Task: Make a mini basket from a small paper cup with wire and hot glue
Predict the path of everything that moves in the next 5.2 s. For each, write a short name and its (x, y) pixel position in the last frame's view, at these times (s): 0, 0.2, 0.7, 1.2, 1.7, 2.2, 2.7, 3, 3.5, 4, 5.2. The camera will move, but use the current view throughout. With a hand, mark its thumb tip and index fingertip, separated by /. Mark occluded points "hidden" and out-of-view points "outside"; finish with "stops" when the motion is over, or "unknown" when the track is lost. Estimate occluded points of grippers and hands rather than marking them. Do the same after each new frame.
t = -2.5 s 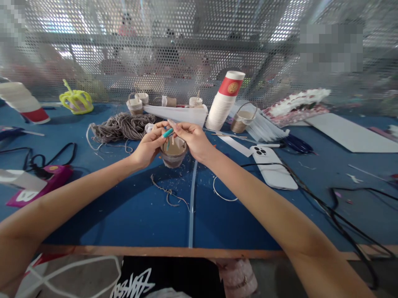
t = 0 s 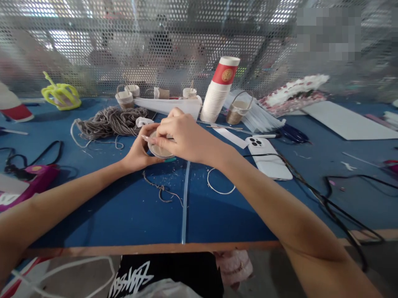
yarn-wrapped mini basket with wire handle: (160, 149) (160, 149) (161, 147) (161, 140) (158, 144) (157, 146) (158, 146) (158, 147) (158, 147) (154, 141) (155, 138)
left hand: (168, 161)/(160, 130) (167, 161)/(160, 132) (167, 159)/(161, 129) (169, 155)/(150, 121) (168, 161)/(154, 119) (155, 133)/(161, 114) (158, 130)/(162, 117) (159, 131)/(161, 117) (158, 130)/(161, 121) (147, 115)/(151, 111) (150, 117)/(158, 117)
right hand: (150, 138)/(158, 149) (154, 137)/(156, 148) (150, 134)/(156, 144) (161, 110)/(173, 128) (151, 135)/(161, 131) (149, 142)/(155, 126) (151, 141)/(156, 129) (151, 140)/(155, 129) (151, 139)/(156, 128) (151, 154)/(161, 121) (150, 149)/(158, 123)

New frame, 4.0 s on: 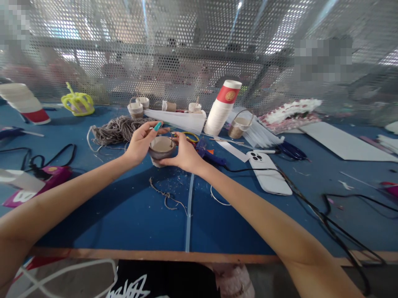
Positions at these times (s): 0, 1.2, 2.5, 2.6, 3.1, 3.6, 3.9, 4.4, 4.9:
yarn-wrapped mini basket with wire handle: (162, 151) (163, 147) (168, 137) (168, 137) (171, 136) (166, 137) (161, 133) stops
left hand: (159, 127)/(162, 124) (162, 129)/(167, 129) (156, 140)/(157, 121) (157, 140)/(158, 122) (162, 146)/(163, 125) (170, 151)/(164, 134) (166, 146)/(160, 132) (165, 146)/(156, 133) (166, 147)/(157, 134)
right hand: (159, 163)/(169, 132) (158, 158)/(167, 134) (169, 147)/(175, 124) (168, 147)/(175, 125) (167, 138)/(176, 127) (186, 119)/(169, 131) (181, 124)/(183, 144) (260, 67)/(241, 87) (220, 109)/(226, 114)

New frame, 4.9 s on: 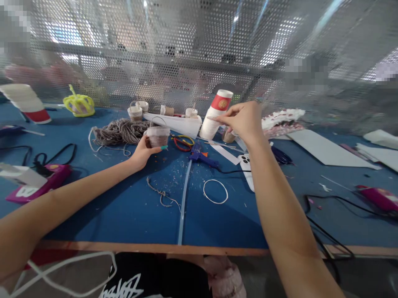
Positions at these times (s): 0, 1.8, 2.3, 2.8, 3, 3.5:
yarn-wrapped mini basket with wire handle: (158, 137) (177, 121) (171, 123) (171, 123) (174, 123) (175, 124)
left hand: (163, 148)/(156, 136) (173, 130)/(168, 116) (170, 134)/(165, 124) (170, 131)/(166, 120) (173, 134)/(167, 120) (170, 128)/(167, 120)
right hand: (213, 116)/(219, 120) (220, 129)/(216, 129) (216, 135)/(215, 135) (220, 141)/(223, 141) (216, 147)/(223, 147) (214, 105)/(235, 99)

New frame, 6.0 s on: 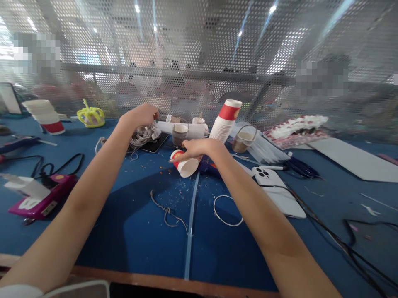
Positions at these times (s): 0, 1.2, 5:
bundle of grey-brown yarn: (140, 137) (145, 145) (144, 140)
left hand: (148, 118)/(155, 119) (149, 149)/(146, 145) (175, 114)/(191, 103)
right hand: (171, 163)/(182, 151) (171, 136)/(175, 138) unknown

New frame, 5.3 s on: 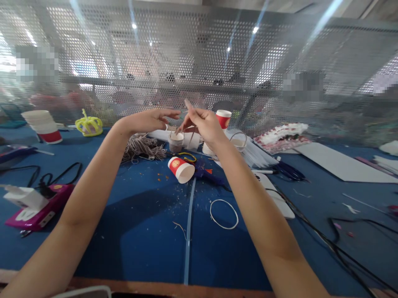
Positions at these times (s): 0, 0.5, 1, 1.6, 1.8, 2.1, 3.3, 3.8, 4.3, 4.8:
bundle of grey-brown yarn: (143, 148) (142, 148) (134, 147) (134, 128) (137, 123) (137, 132) (142, 158) (140, 153) (136, 149) (136, 153)
long strand of grey-brown yarn: (180, 127) (185, 110) (192, 105) (179, 94) (183, 99) (173, 93) (169, 132) (199, 120) (240, 109) (207, 118)
left hand: (166, 128)/(183, 115) (148, 135)/(151, 134) (143, 129)/(132, 131) (123, 93)/(131, 95) (137, 97)/(143, 98) (126, 90)/(130, 89) (157, 143)/(153, 144) (141, 144)/(137, 144) (135, 136)/(129, 139) (192, 136)/(201, 120)
right hand: (187, 102)/(185, 124) (243, 78)/(219, 95) (277, 67)/(243, 85) (234, 82)/(218, 98) (226, 85)/(211, 97) (217, 89)/(204, 103) (176, 122)/(180, 134) (213, 97)/(220, 113) (257, 74)/(254, 97) (214, 87)/(217, 107)

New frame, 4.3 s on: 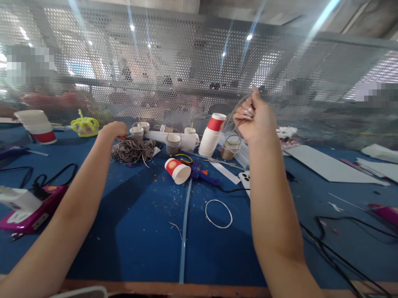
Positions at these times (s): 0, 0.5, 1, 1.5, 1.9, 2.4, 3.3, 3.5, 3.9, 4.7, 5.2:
long strand of grey-brown yarn: (233, 112) (202, 120) (200, 110) (198, 132) (210, 180) (202, 177) (225, 198) (227, 201) (224, 199) (232, 204) (231, 202)
left hand: (132, 137)/(125, 140) (188, 137)/(197, 122) (179, 126)/(173, 132) (158, 153)/(149, 153) (161, 151)/(157, 151) (193, 149)/(184, 153) (176, 151)/(170, 155) (181, 148)/(175, 153) (189, 139)/(180, 146) (173, 165)/(166, 171) (167, 174)/(187, 167)
right hand: (248, 80)/(246, 101) (209, 92)/(211, 110) (231, 74)/(228, 101) (255, 94)/(247, 109) (258, 118)/(260, 127) (199, 168)/(191, 148) (228, 158)/(231, 154) (221, 150)/(230, 150) (184, 144)/(193, 151) (191, 171)/(202, 177) (236, 147)/(231, 158)

